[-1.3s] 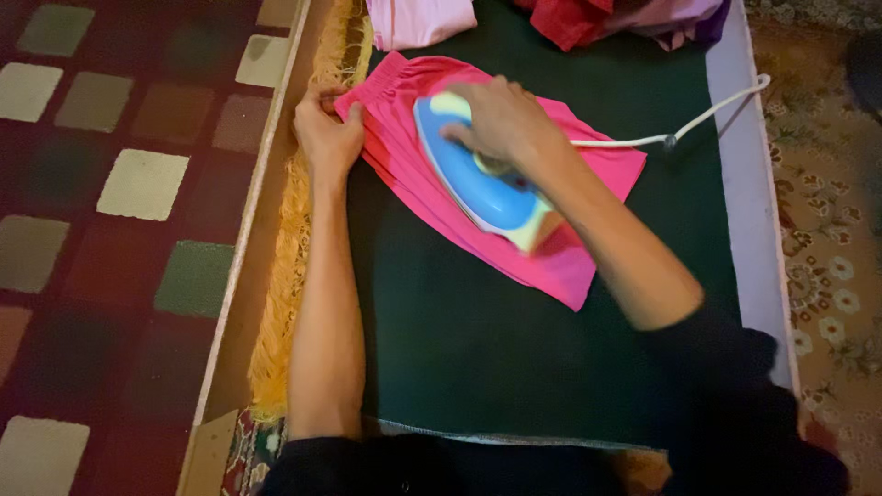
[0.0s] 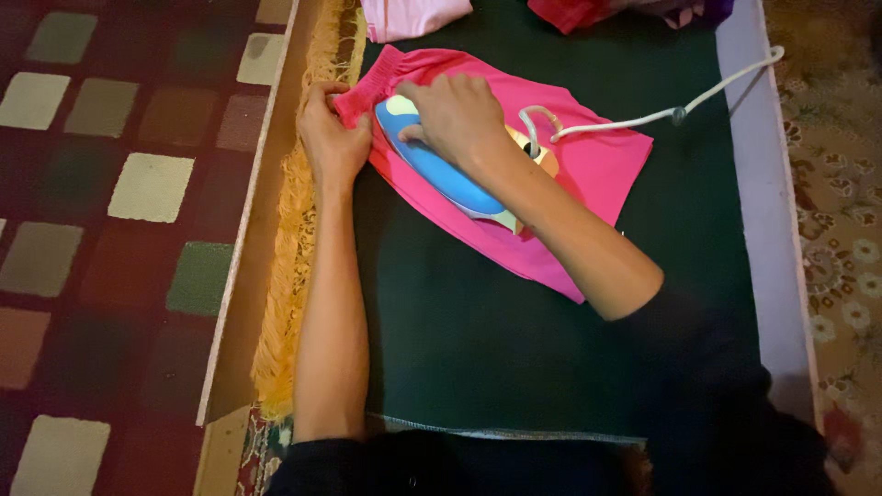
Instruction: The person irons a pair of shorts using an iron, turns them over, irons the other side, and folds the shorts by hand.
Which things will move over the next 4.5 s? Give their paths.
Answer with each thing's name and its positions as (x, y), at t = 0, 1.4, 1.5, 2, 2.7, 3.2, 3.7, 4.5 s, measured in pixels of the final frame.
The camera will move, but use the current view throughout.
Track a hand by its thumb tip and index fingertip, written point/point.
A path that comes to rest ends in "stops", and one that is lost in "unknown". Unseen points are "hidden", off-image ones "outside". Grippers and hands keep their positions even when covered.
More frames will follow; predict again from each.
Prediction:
blue and cream clothes iron: (459, 160) (473, 152) (478, 156) (474, 144) (481, 135) (496, 147) (519, 175) (525, 173)
left hand: (363, 111)/(344, 89) (404, 106)/(404, 79) (404, 106)/(407, 82) (419, 118)/(405, 85) (421, 117)/(412, 87) (430, 97)/(411, 76) (434, 109)/(425, 68) (459, 107)/(469, 82)
right hand: (404, 139)/(410, 92) (422, 123)/(429, 74) (426, 129)/(429, 76) (424, 112)/(433, 68) (436, 105)/(444, 52) (451, 113)/(460, 56) (477, 144)/(480, 94) (491, 133)/(495, 96)

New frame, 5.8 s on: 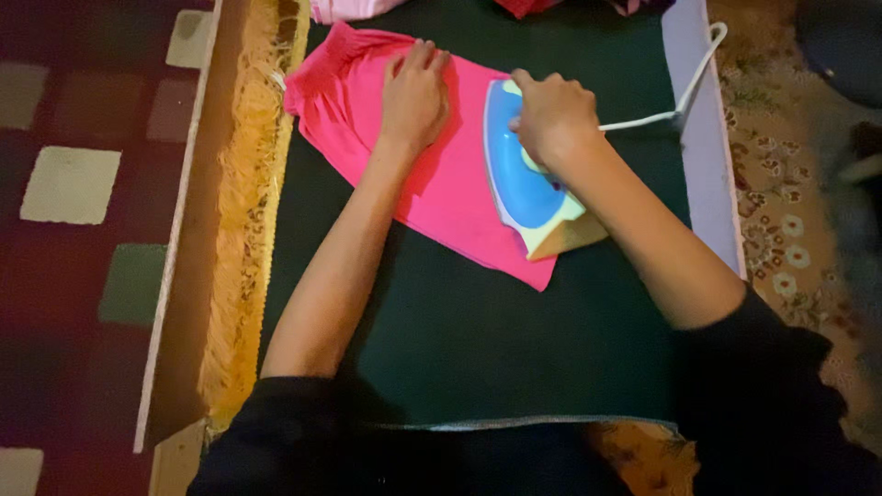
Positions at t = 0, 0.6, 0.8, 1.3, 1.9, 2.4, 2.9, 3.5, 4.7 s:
blue and cream clothes iron: (542, 167) (545, 160) (558, 182) (556, 167) (461, 175) (496, 197) (497, 197) (586, 239) (510, 160)
left hand: (440, 82)/(446, 50) (474, 115)/(478, 76) (477, 116)/(481, 75) (461, 122)/(469, 77) (340, 37)/(341, 31) (346, 47)/(337, 48) (416, 87)/(409, 84) (414, 84)/(407, 84) (433, 102)/(434, 79)
right hand: (514, 125)/(518, 77) (518, 116)/(531, 74) (534, 143)/(547, 106) (522, 141)/(509, 86) (420, 180)/(403, 123) (471, 231)/(420, 185) (479, 232)/(430, 191) (586, 291)/(544, 238) (482, 113)/(495, 71)

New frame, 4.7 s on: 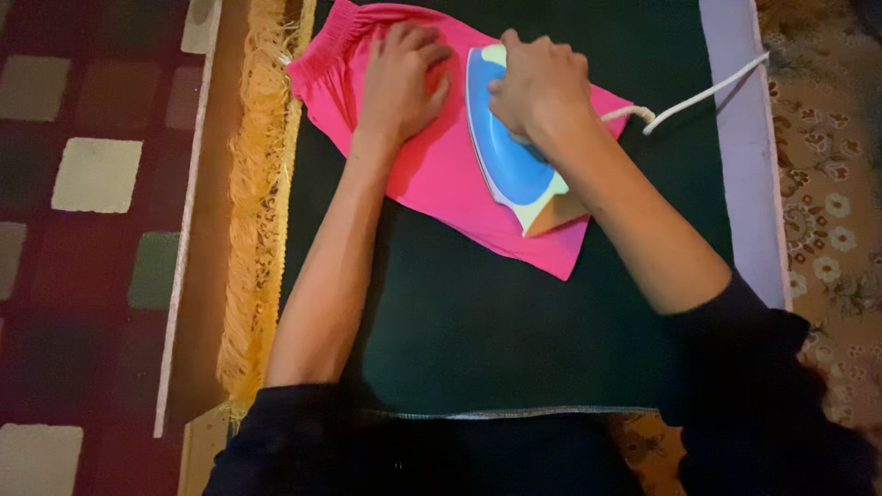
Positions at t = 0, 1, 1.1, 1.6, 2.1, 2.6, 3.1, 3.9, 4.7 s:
blue and cream clothes iron: (526, 139) (548, 119) (552, 120) (574, 158) (602, 186) (615, 132) (623, 128) (627, 140) (627, 157)
left hand: (444, 79)/(446, 54) (484, 100)/(486, 57) (482, 103)/(484, 60) (498, 120)/(495, 66) (504, 130)/(496, 69) stops
right hand: (497, 89)/(510, 42) (519, 66)/(536, 28) (525, 68)/(542, 27) (552, 109)/(566, 72) (586, 139)/(605, 98) (603, 81)/(634, 26) (619, 84)/(634, 39) (625, 93)/(646, 55) (613, 112)/(639, 69)

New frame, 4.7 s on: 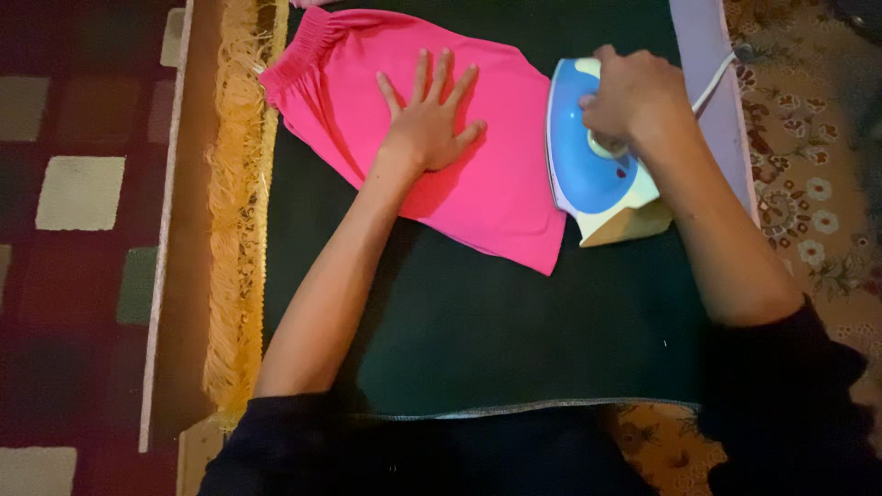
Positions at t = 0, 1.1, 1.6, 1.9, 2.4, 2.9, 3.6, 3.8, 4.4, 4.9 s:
blue and cream clothes iron: (606, 150) (480, 77) (456, 82) (444, 82) (444, 100) (413, 121) (451, 158) (410, 143) (430, 163) (460, 190)
left hand: (482, 126)/(471, 67) (356, 46)/(362, 12) (323, 25)/(306, 7) (310, 36)/(294, 35) (304, 81)/(268, 71) (282, 82)/(266, 63) (271, 113)/(259, 69) (271, 124)/(257, 81) (271, 122)/(252, 76) (276, 126)/(254, 81)
right hand: (590, 106)/(613, 63) (437, 51)/(459, 34) (412, 58)/(416, 22) (406, 72)/(409, 25) (408, 99)/(408, 56) (372, 110)/(372, 61) (407, 160)/(390, 104) (367, 139)/(349, 90) (384, 169)/(352, 120) (413, 191)/(388, 135)

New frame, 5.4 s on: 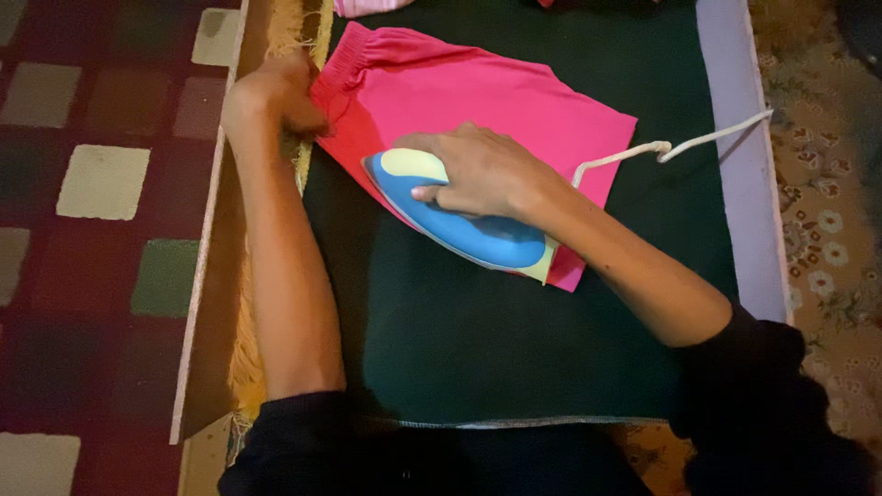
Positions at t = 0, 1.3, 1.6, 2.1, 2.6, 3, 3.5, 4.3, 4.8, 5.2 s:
blue and cream clothes iron: (464, 209) (594, 271) (595, 254) (551, 159) (561, 166) (570, 164) (595, 187) (623, 193) (645, 129) (660, 95)
left hand: (313, 128)/(292, 85) (335, 104)/(315, 37) (476, 112)/(470, 85) (474, 106)/(473, 66) (473, 109)/(469, 66) (480, 121)/(480, 66) (499, 107)/(490, 60) (538, 150)/(539, 92) (574, 209)/(564, 126) (580, 226)/(571, 137)
right hand: (417, 195)/(403, 143) (556, 265)/(539, 205) (551, 223)/(549, 165) (513, 114)/(527, 69) (529, 117)/(548, 73) (542, 117)/(563, 76) (571, 145)/(588, 98) (603, 147)/(627, 111) (631, 82)/(655, 47) unknown

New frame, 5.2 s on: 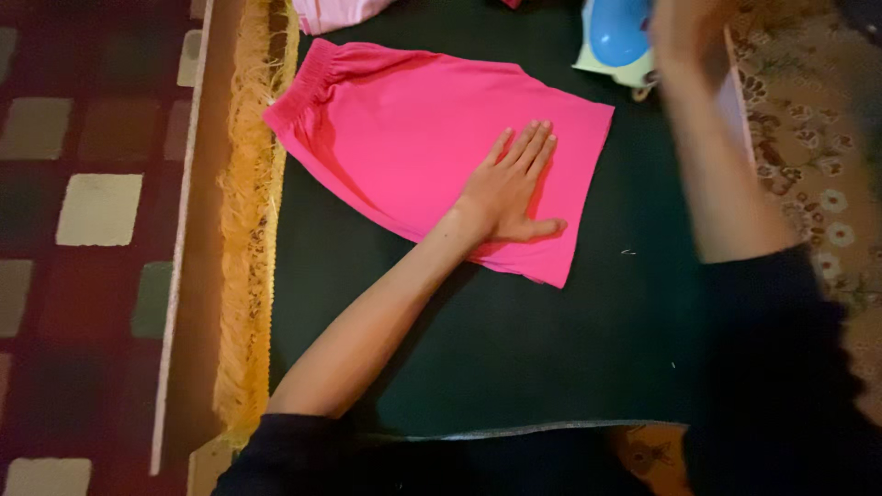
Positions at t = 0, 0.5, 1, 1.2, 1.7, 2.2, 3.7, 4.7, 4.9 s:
blue and cream clothes iron: (631, 90) (647, 45) (660, 29) stops
bright pink shorts: (448, 157) (448, 157) (448, 157) (448, 157) (450, 165) (446, 172) (438, 170) (370, 128) (357, 130)
left hand: (559, 228)/(545, 138) (560, 227)/(549, 138) (467, 108)/(488, 95) (410, 67)/(429, 38) (394, 73)/(407, 71) (375, 84)/(378, 79) (558, 283)/(568, 240) (306, 139)/(292, 83) (283, 139)/(268, 91)

